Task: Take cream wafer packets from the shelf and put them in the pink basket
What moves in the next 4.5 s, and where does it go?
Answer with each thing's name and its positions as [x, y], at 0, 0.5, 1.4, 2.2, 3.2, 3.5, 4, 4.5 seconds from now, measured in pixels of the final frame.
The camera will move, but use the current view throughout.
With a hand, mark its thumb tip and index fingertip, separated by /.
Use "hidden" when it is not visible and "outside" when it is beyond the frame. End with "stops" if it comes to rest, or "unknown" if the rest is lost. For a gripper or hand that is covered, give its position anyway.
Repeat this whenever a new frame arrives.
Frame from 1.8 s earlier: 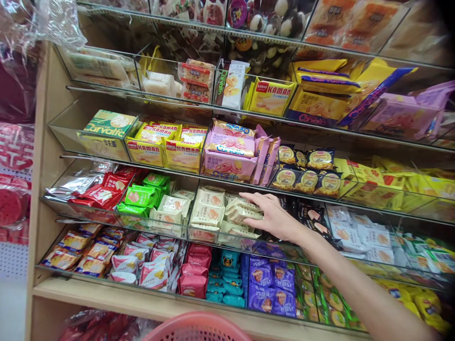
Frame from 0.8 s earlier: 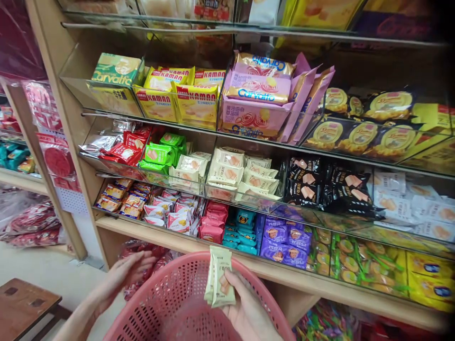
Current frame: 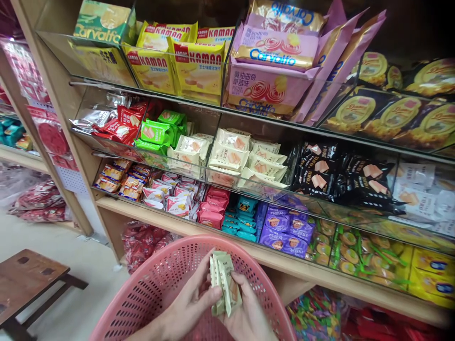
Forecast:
bunch of cream wafer packets: [225, 282] [220, 290] [222, 287] [216, 291] [235, 279] [230, 281] [228, 290] [219, 300]
left hand: [216, 286]/[215, 249] [212, 276]/[219, 263] [211, 266]/[219, 266] [211, 267]/[208, 251] [211, 266]/[210, 261] [220, 280]/[216, 273] [224, 283]/[225, 279] [227, 294]/[229, 285]
right hand: [232, 271]/[218, 271] [228, 277]/[217, 274] [235, 272]/[218, 270] [224, 282]/[217, 280] [248, 269]/[237, 263] [245, 271]/[232, 262] [235, 278]/[229, 268] [228, 290]/[222, 280]

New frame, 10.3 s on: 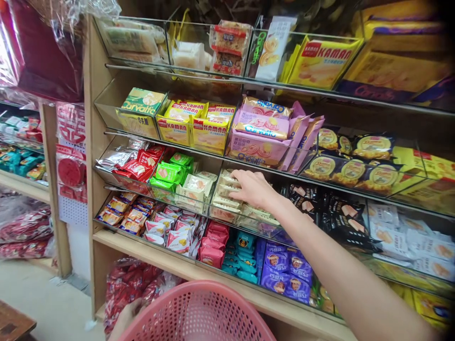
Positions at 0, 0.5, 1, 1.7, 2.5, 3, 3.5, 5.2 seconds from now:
bunch of cream wafer packets: [229, 189] [242, 211] [208, 317] [212, 325] [208, 338] outside outside outside
right hand: [231, 193]/[231, 181] [236, 224]/[243, 204] [212, 311]/[206, 305] [218, 308]/[204, 305] [225, 313]/[200, 312] [220, 335]/[198, 337] outside outside

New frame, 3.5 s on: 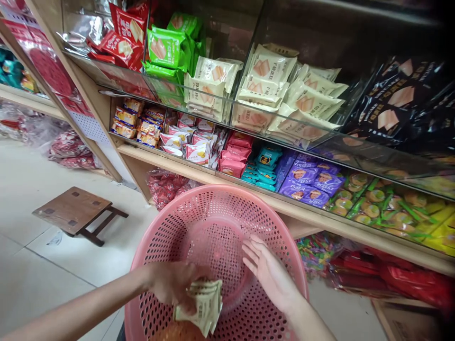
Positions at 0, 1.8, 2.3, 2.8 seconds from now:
left hand: [198, 320]/[220, 297] [196, 334]/[210, 276] [196, 320]/[190, 265] [192, 314]/[193, 266]
right hand: [257, 241]/[252, 234] [219, 310]/[220, 288] [218, 315]/[219, 288] [216, 316]/[215, 286]

